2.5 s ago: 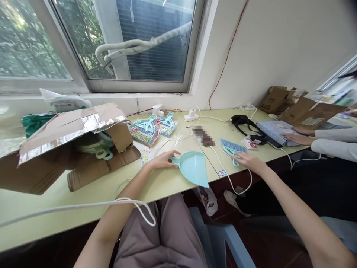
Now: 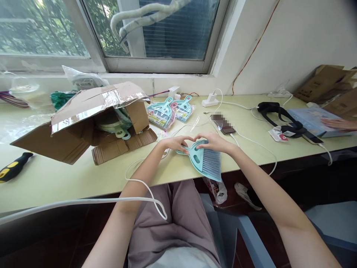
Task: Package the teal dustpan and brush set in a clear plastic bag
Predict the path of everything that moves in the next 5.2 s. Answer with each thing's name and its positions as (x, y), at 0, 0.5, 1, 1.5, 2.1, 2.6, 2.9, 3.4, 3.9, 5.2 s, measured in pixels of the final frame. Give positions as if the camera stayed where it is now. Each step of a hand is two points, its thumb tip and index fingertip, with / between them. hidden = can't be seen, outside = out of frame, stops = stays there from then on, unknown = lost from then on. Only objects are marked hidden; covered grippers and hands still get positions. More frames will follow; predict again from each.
teal dustpan: (204, 159) (203, 151) (198, 146) (196, 148) (192, 154) (191, 151) (187, 138) (172, 121) (177, 124) (197, 157)
teal hand brush: (204, 159) (202, 150) (197, 145) (196, 146) (191, 152) (190, 149) (187, 136) (171, 119) (176, 123) (197, 153)
yellow printed label card: (164, 138) (164, 138) (164, 138) (164, 138) (164, 138) (164, 138) (164, 138) (155, 152) (200, 161) (197, 165)
left hand: (189, 155)/(197, 141) (189, 137)/(181, 111) (197, 139)/(195, 136) (194, 140)/(193, 138) (193, 130)/(191, 130) (192, 134)/(191, 132) (185, 133)/(184, 127) (163, 116)/(160, 111) (171, 120)/(168, 116) (194, 157)/(197, 138)
right hand: (197, 148)/(193, 141) (193, 138)/(192, 139) (196, 132)/(195, 132) (194, 134)/(195, 135) (190, 139)/(190, 139) (190, 137)/(190, 137) (203, 122)/(199, 124) (159, 158)/(153, 152) (206, 158)/(201, 155) (205, 159)/(204, 158)

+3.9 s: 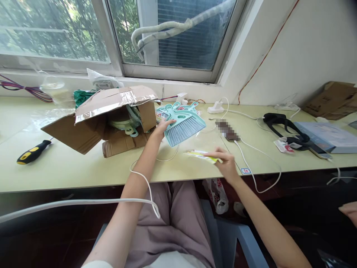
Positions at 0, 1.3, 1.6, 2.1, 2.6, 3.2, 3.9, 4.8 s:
teal dustpan: (183, 126) (200, 159) (201, 159) (199, 158) (205, 156) (205, 158) (204, 159) (205, 161)
teal hand brush: (182, 124) (200, 155) (201, 156) (200, 154) (206, 152) (206, 154) (205, 156) (206, 157)
yellow printed label card: (203, 156) (203, 167) (218, 168) (211, 167) (228, 169) (218, 169) (216, 173) (213, 173)
left hand: (177, 121)/(175, 118) (197, 158)/(201, 141) (197, 153)/(200, 143) (198, 157)/(201, 142) (204, 155)/(207, 131) (200, 158)/(206, 140) (196, 162)/(205, 143) (196, 162)/(207, 142)
right hand: (209, 158)/(204, 155) (208, 161)/(207, 160) (223, 160)/(223, 159) (207, 160)/(208, 160) (210, 163)/(206, 149) (210, 164)/(207, 152) (209, 164)/(207, 153) (214, 161)/(211, 156)

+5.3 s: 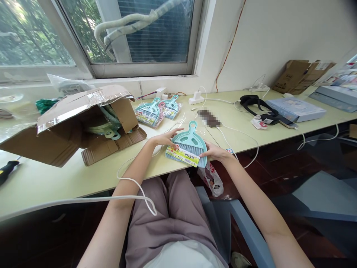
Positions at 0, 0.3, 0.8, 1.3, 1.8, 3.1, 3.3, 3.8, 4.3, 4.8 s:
teal dustpan: (189, 149) (191, 148) (192, 146) (191, 147) (192, 147) (212, 140) (223, 140) (238, 153) (233, 163) (232, 143)
teal hand brush: (190, 146) (192, 145) (192, 143) (192, 143) (193, 143) (213, 136) (225, 137) (240, 150) (231, 159) (234, 140)
yellow printed label card: (183, 156) (187, 155) (183, 151) (188, 150) (189, 153) (208, 145) (220, 145) (232, 162) (233, 166) (232, 143)
clear plastic bag: (177, 125) (177, 125) (177, 125) (177, 125) (177, 125) (177, 125) (178, 122) (179, 101) (197, 137) (198, 138)
left hand: (179, 149)/(185, 129) (184, 154)/(190, 144) (184, 151)/(183, 147) (190, 145)/(191, 145) (192, 147)/(191, 142) (179, 121)/(174, 117) (174, 118)/(175, 119) (175, 70)/(175, 80) (215, 113)/(222, 114) (202, 141)/(203, 136)
right hand: (199, 157)/(192, 140) (200, 156)/(193, 139) (199, 147)/(195, 140) (198, 152)/(194, 138) (194, 150)/(193, 138) (217, 147)/(214, 138) (229, 147)/(228, 139) (245, 161)/(240, 148) (243, 163)/(231, 149) (237, 148)/(235, 145)

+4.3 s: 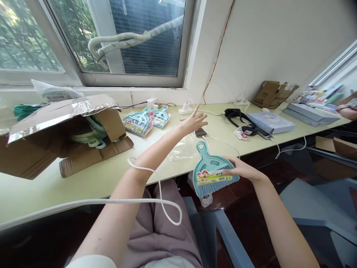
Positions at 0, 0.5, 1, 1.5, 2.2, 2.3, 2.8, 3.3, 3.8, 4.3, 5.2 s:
teal dustpan: (214, 174) (215, 154) (211, 148) (221, 165) (210, 164) (211, 165) (197, 162) (197, 158) (173, 163) (173, 176) (168, 166)
teal hand brush: (213, 170) (216, 151) (212, 146) (218, 163) (208, 163) (209, 164) (196, 160) (195, 155) (172, 160) (171, 173) (168, 163)
yellow printed label card: (214, 176) (215, 154) (209, 151) (221, 162) (207, 161) (207, 162) (197, 157) (197, 152) (176, 162) (177, 173) (170, 165)
clear plastic bag: (182, 148) (184, 149) (182, 148) (179, 159) (177, 167) (178, 169) (157, 144) (155, 146) (148, 147) (152, 148) (162, 147)
left hand: (199, 126)/(205, 127) (188, 151)/(189, 147) (188, 154)/(187, 152) (187, 161)/(189, 161) (190, 166)/(191, 166) (189, 165)/(191, 167) (174, 153)/(180, 157) (157, 155)/(161, 157) (151, 155)/(155, 148) (147, 148)/(150, 151) (156, 151)/(160, 148)
right hand: (222, 174)/(213, 160) (219, 159)/(218, 156) (213, 154)/(216, 147) (225, 156)/(212, 147) (211, 155)/(200, 151) (212, 156)/(200, 151) (204, 160)/(196, 152) (202, 156)/(196, 151) (181, 158)/(175, 152) (181, 167)/(170, 159) (176, 163)/(173, 151)

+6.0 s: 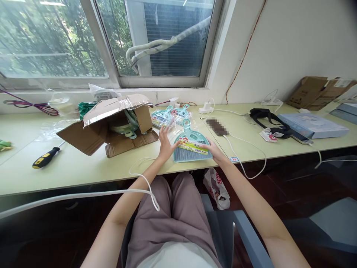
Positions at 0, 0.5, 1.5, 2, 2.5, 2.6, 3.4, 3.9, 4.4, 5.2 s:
teal dustpan: (191, 145) (193, 144) (194, 144) (193, 144) (192, 139) (192, 137) (196, 141) (189, 149) (195, 144) (195, 144)
teal hand brush: (191, 142) (193, 141) (194, 142) (193, 141) (192, 137) (192, 135) (195, 138) (187, 147) (193, 142) (194, 143)
yellow printed label card: (193, 147) (194, 146) (194, 149) (192, 147) (192, 143) (191, 140) (201, 145) (197, 150) (202, 147) (201, 144)
clear plastic bag: (180, 125) (184, 136) (186, 138) (185, 135) (186, 128) (182, 124) (170, 132) (186, 146) (182, 139) (187, 144)
left hand: (180, 140)/(169, 126) (178, 142)/(179, 138) (185, 146)/(181, 138) (184, 146)/(180, 137) (184, 144)/(181, 139) (183, 143)/(181, 137) (164, 120)/(178, 119) (192, 128)/(210, 130) (176, 126)/(185, 133) (181, 134)/(184, 131)
right hand: (199, 146)/(198, 139) (201, 147)/(203, 136) (201, 150)/(203, 135) (202, 150)/(206, 138) (202, 145)/(202, 139) (202, 144)/(202, 138) (204, 148)/(202, 142) (201, 152)/(198, 147) (205, 148)/(207, 141) (204, 136)/(206, 132)

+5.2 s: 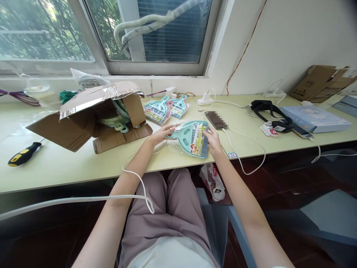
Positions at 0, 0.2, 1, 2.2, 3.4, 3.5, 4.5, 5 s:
teal dustpan: (191, 138) (191, 139) (191, 140) (190, 139) (191, 122) (192, 122) (190, 127) (189, 133)
teal hand brush: (190, 138) (190, 139) (189, 138) (188, 138) (190, 119) (191, 119) (189, 124) (187, 131)
yellow printed label card: (198, 139) (198, 140) (196, 141) (197, 142) (195, 130) (196, 131) (195, 134) (197, 137)
clear plastic bag: (182, 138) (183, 139) (182, 140) (184, 138) (191, 120) (192, 121) (188, 126) (187, 133)
left hand: (176, 128)/(179, 125) (176, 130)/(179, 126) (175, 129)/(179, 125) (172, 123)/(172, 122) (184, 120)/(199, 122) (181, 120)/(196, 121) (170, 111)/(187, 114) (165, 112)/(180, 118)
right hand: (201, 130)/(203, 126) (201, 129)/(204, 125) (200, 133)/(199, 126) (196, 137)/(199, 125) (198, 127)/(204, 117) (199, 127)/(207, 116) (198, 131)/(210, 120) (196, 132)/(200, 120)

